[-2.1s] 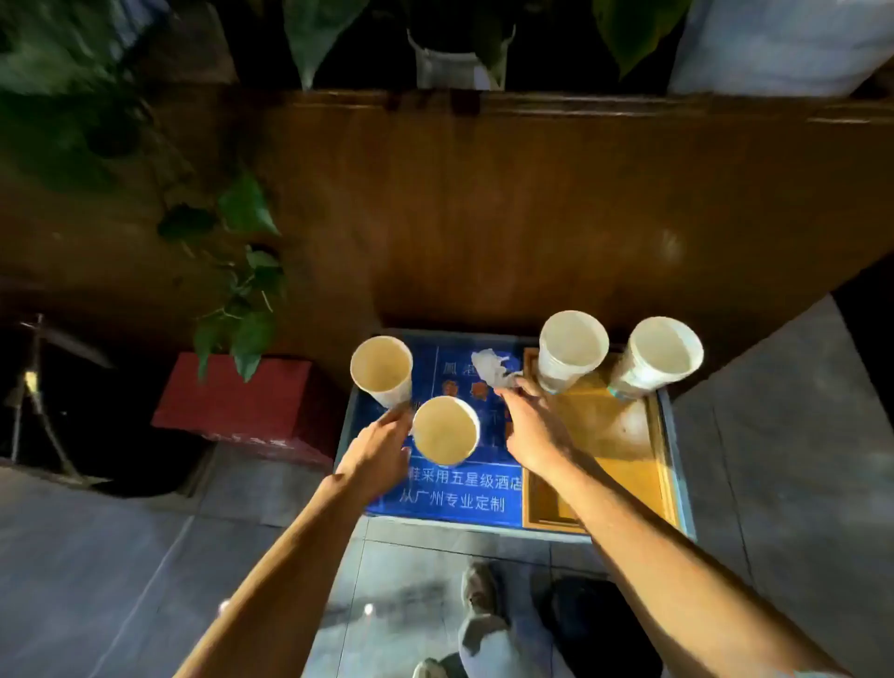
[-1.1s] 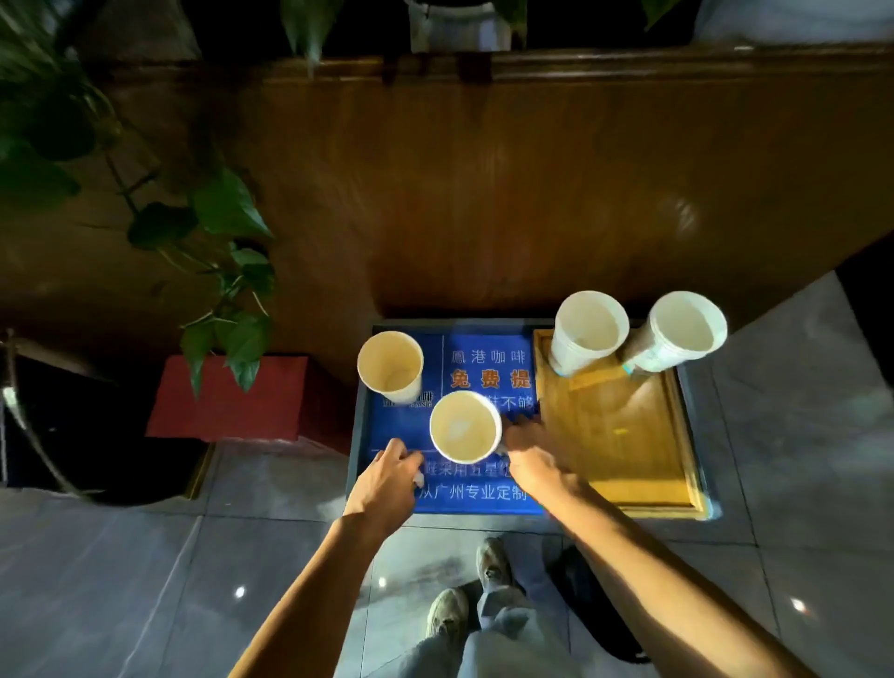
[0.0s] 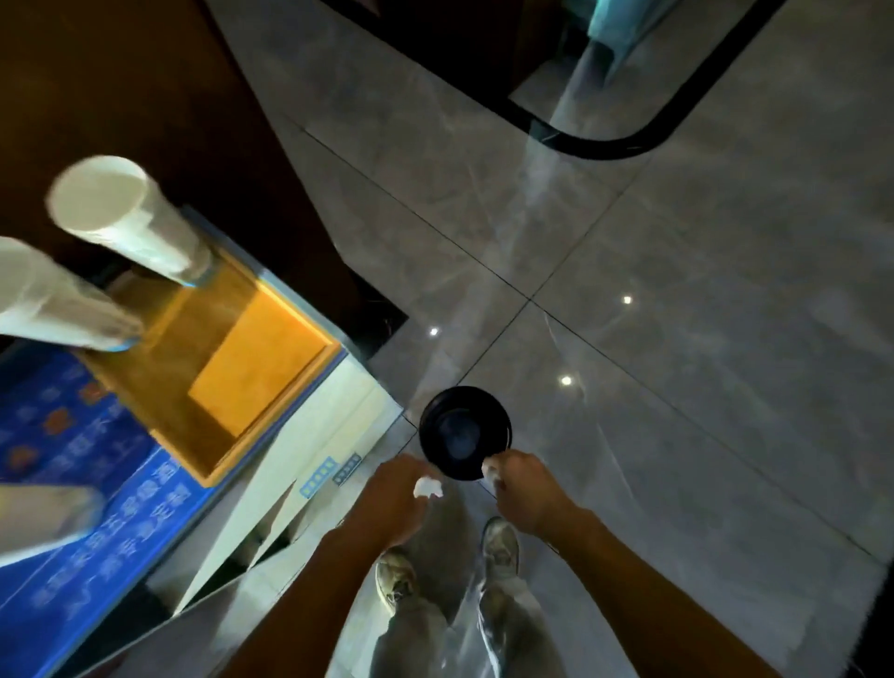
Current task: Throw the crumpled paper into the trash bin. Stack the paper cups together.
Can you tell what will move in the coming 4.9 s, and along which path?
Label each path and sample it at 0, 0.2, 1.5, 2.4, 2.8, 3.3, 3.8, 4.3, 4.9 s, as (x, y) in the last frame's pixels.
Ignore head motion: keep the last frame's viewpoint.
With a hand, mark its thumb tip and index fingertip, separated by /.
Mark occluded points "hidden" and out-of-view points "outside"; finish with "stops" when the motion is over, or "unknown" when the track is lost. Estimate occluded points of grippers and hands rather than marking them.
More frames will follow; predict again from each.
crumpled white paper: (490, 471) (509, 455) (461, 458) hidden hidden hidden hidden hidden hidden
crumpled white paper: (427, 488) (455, 451) (448, 434) hidden hidden hidden hidden hidden hidden
white paper cup: (49, 301) (49, 301) (49, 301) (49, 301) (49, 301) (49, 301) (62, 290) (114, 284) (117, 296)
white paper cup: (128, 218) (128, 218) (128, 218) (128, 218) (128, 218) (128, 218) (139, 220) (166, 229) (154, 236)
left hand: (433, 494)/(443, 477) (457, 454)/(463, 439) (448, 465)/(451, 461) unknown
right hand: (505, 483)/(494, 480) (513, 461)/(502, 458) (460, 471)/(460, 465) unknown

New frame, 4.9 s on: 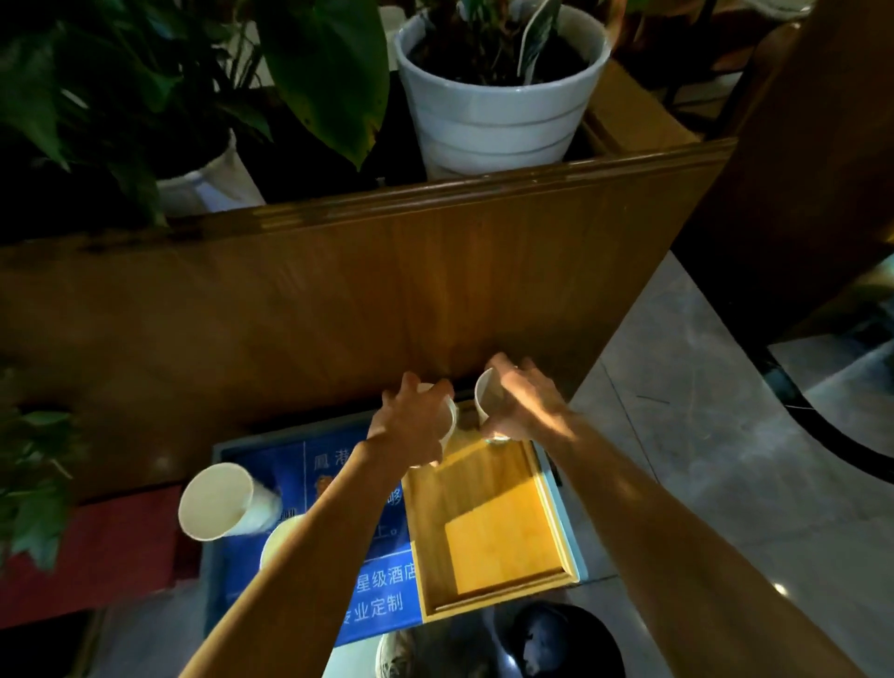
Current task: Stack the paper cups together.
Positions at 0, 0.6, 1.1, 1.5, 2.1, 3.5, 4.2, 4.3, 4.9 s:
white paper cup: (440, 419) (446, 433) (265, 472) (133, 473) (163, 479) (220, 522) (258, 580) stops
white paper cup: (492, 401) (503, 417) (434, 452) (306, 482) (281, 527) (314, 562) (326, 583) (315, 586) (331, 568)
white paper cup: (228, 503) (228, 503) (228, 503) (228, 503) (228, 503) (229, 558) hidden hidden hidden
white paper cup: (282, 542) (282, 542) (282, 542) (282, 542) (282, 542) (294, 611) hidden hidden hidden
left hand: (443, 461)/(447, 396) (472, 470)/(444, 408) (275, 548)/(217, 454) (92, 557)/(39, 456) (116, 547)/(112, 456) (177, 590)/(185, 499) (230, 669)/(236, 566) (228, 667)/(233, 561) (204, 665)/(237, 571)
right hand: (477, 433)/(487, 367) (494, 441)/(503, 383) (416, 500)/(428, 411) (246, 545)/(267, 452) (191, 588)/(231, 494) (243, 629)/(270, 542) (263, 657)/(297, 552) (256, 660)/(290, 553) (291, 538)/(343, 527)

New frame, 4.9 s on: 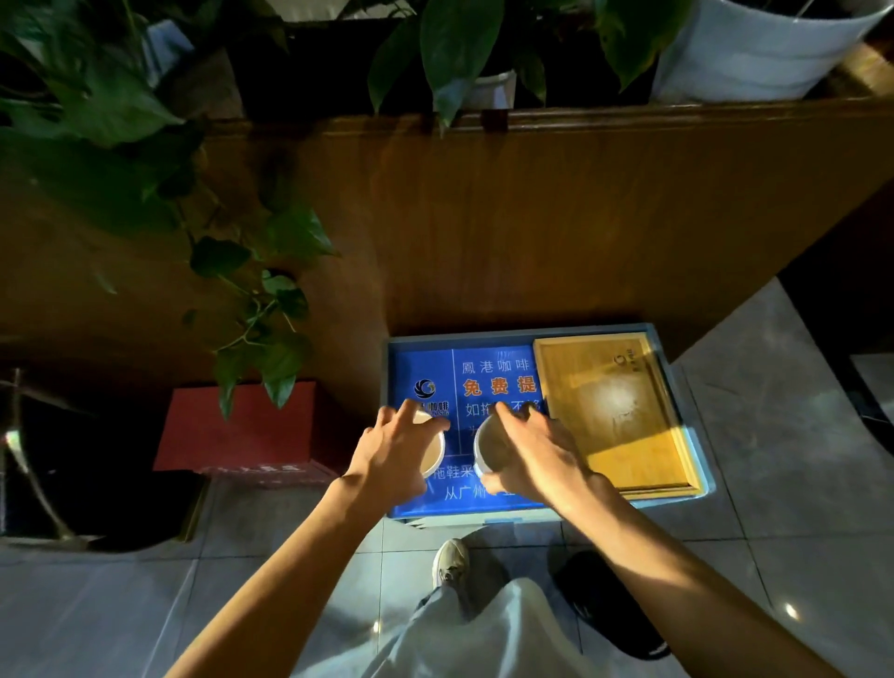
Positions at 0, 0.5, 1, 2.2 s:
white paper cup: (429, 445) (430, 444) (412, 356) (410, 320)
white paper cup: (490, 446) (487, 441) (474, 355) (453, 318)
left hand: (420, 485)/(443, 421) (422, 488)/(440, 421) (420, 394)/(423, 337) (425, 361)/(420, 286)
right hand: (492, 402)/(514, 410) (466, 431)/(503, 398) (460, 387)/(470, 330) (429, 347)/(455, 283)

